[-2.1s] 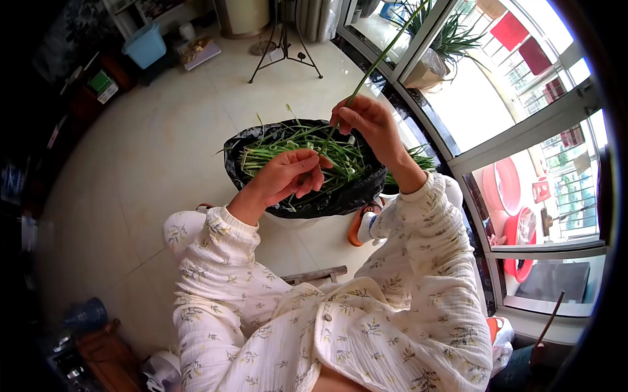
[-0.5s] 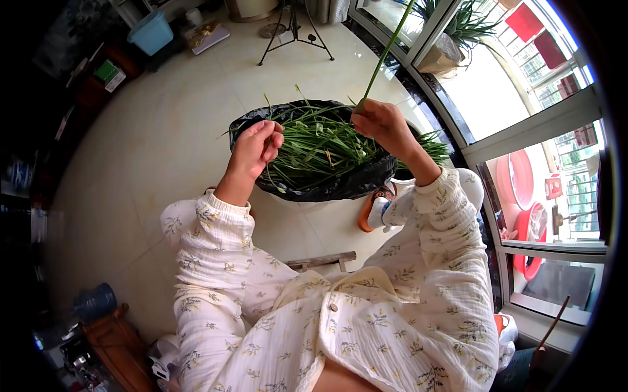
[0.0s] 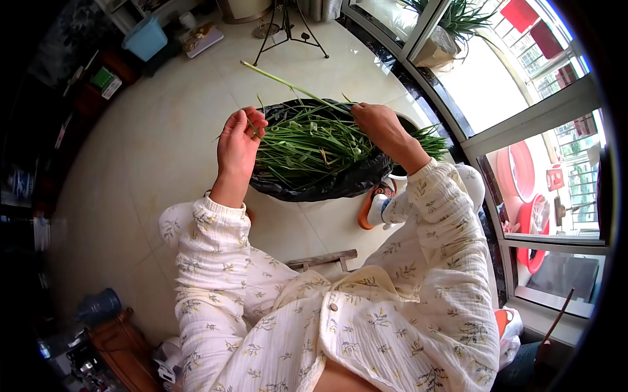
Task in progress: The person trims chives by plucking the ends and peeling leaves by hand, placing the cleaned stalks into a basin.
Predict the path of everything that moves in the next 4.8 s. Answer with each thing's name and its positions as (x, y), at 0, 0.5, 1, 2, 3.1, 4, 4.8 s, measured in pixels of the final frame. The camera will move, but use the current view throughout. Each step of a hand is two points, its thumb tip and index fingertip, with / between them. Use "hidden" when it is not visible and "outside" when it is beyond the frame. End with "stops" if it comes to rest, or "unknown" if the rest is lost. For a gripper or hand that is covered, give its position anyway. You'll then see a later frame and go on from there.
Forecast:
long green chive stalk: (302, 91) (320, 141) hidden hidden hidden hidden hidden
left hand: (240, 112)/(251, 110) (220, 118)/(230, 113) (306, 181)/(303, 173) (299, 183)/(300, 182) (243, 142)/(243, 128) (245, 161)/(246, 159) (280, 172)/(278, 171)
right hand: (359, 117)/(359, 115) (360, 142)/(354, 142) (347, 161)/(347, 159) (320, 155)/(315, 152) (309, 143)/(302, 136) (308, 146)/(311, 141) (319, 171)/(318, 168)

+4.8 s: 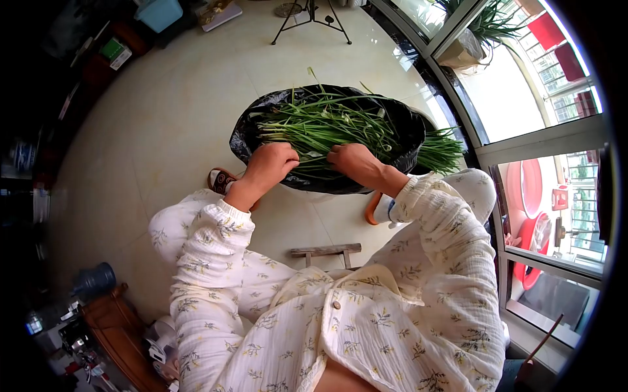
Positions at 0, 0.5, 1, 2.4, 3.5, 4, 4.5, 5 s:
leafy chive stalk: hidden hidden (304, 119) (344, 159) (358, 177) (358, 173) (355, 174) (344, 172)
left hand: (296, 162)/(294, 160) (296, 149)/(292, 146) (292, 113)/(292, 113) (320, 120)/(325, 115) (330, 133)/(330, 139) (308, 120)/(310, 128) (336, 139)/(334, 139) (334, 134)/(334, 136)
right hand: (336, 164)/(336, 161) (312, 132)/(313, 126) (321, 129)/(323, 123) (335, 137)/(337, 146) (343, 159)/(353, 157) (346, 157)/(356, 157) (342, 157)/(351, 156) (342, 145)/(337, 150)

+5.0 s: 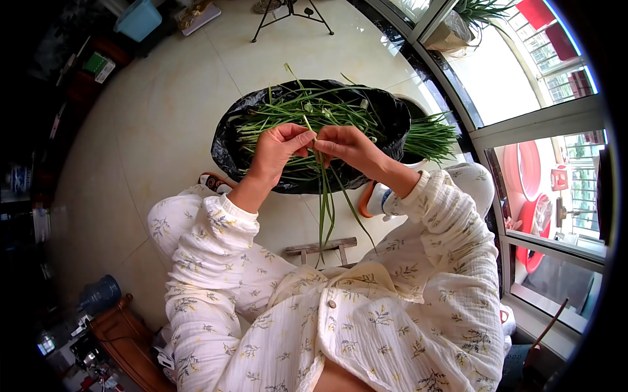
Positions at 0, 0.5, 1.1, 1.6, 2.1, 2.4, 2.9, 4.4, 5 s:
leafy chive stalk: (323, 171) (329, 171) (329, 168) (333, 169) (329, 172) (337, 172) (334, 168) (420, 73) (428, 72)
left hand: (310, 133)/(311, 134) (307, 127)/(306, 131) (304, 126)/(309, 128) (305, 122)/(303, 128) (308, 130)/(313, 130) (309, 126)/(310, 130) (302, 119)/(308, 126) (307, 129)/(308, 126) (324, 155)/(329, 154)
right hand: (319, 143)/(315, 150) (319, 139)/(321, 147) (322, 138)/(319, 148) (321, 139)/(324, 148) (319, 142)/(323, 148) (320, 141)/(321, 150) (320, 136)/(323, 145) (449, 50)/(444, 53) (462, 50)/(457, 52)

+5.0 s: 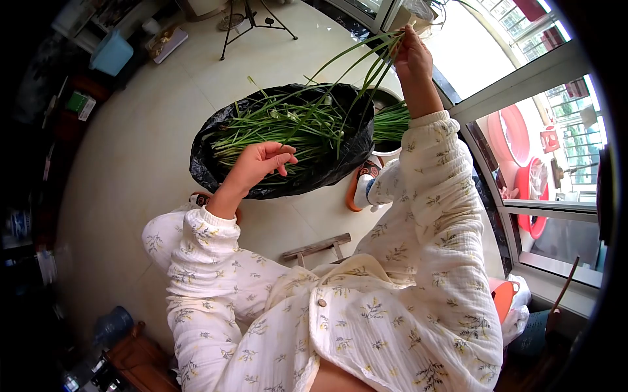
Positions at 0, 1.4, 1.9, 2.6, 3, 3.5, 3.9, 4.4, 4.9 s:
leafy chive stalk: (380, 56) (388, 121) hidden hidden hidden hidden hidden hidden hidden
small bunch of chives: hidden hidden hidden hidden (253, 110) (220, 92) outside (305, 158) (313, 158)
left hand: (288, 155)/(295, 153) (245, 119)/(248, 111) (226, 123)/(227, 115) (219, 152)/(218, 144) (212, 139)/(209, 139) (201, 129)/(195, 113) (222, 127)/(217, 114) (244, 125)/(254, 121) (264, 125)/(267, 128)
right hand: (409, 26)/(404, 30) (360, 127)/(359, 127) (363, 125)/(364, 125) (322, 66)/(319, 63) (247, 132)/(248, 128) (225, 97)/(228, 90) unknown

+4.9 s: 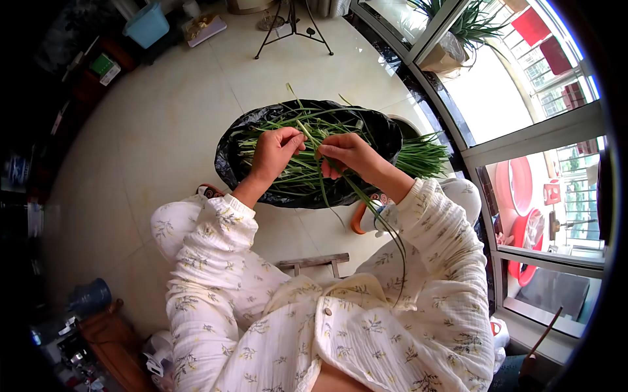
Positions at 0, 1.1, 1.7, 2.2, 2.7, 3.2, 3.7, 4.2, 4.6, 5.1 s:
small bunch of chives: (343, 178) (311, 167) (307, 162) (313, 164) (312, 165) (310, 166) (309, 167) (302, 174) (284, 164) (296, 159)
left hand: (302, 136)/(304, 140) (298, 123)/(303, 128) (306, 129)/(305, 129) (308, 139)/(310, 133) (310, 140)/(311, 134) (311, 144)/(310, 139) (310, 145)/(310, 142) (295, 135)/(294, 138) (216, 102)/(218, 100) (222, 95)/(223, 92)
right hand: (322, 148)/(319, 159) (314, 161)/(319, 160) (312, 150)/(314, 153) (315, 145)/(318, 145) (320, 141)/(322, 145) (321, 141)/(322, 147) (318, 148)/(318, 155) (325, 141)/(325, 149) (381, 109)/(375, 117) (306, 161)/(311, 163)

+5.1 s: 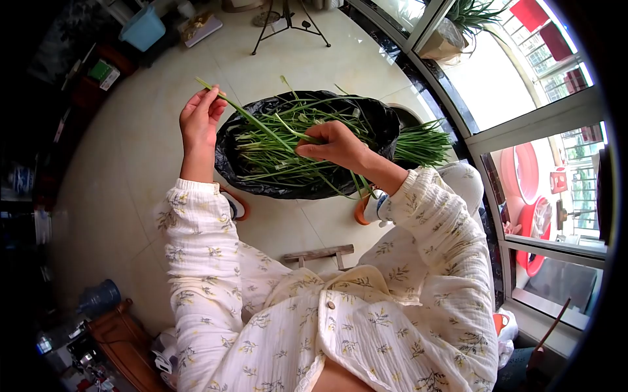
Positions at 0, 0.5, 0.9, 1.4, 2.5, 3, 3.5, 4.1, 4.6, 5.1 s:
small bunch of chives: (289, 148) (324, 122) (419, 116) (353, 139) (322, 133) (315, 141) (371, 133) (462, 112) (417, 139) hidden
left hand: (214, 90)/(215, 87) (200, 93)/(200, 92) (264, 125)/(261, 116) (329, 145)/(340, 155) (289, 116)/(307, 112) (301, 116)/(317, 109) (348, 173)/(363, 184) (334, 174)/(341, 179) (273, 119)/(280, 121) (262, 124)/(261, 124)
right hand: (299, 150)/(305, 152) (318, 114)/(316, 120) (424, 62)/(412, 65) (328, 102)/(325, 110) (314, 118)/(306, 122) (310, 121)/(300, 128) (394, 74)/(385, 74) (467, 69)/(461, 70) (399, 142)/(398, 141) (390, 130)/(391, 124)

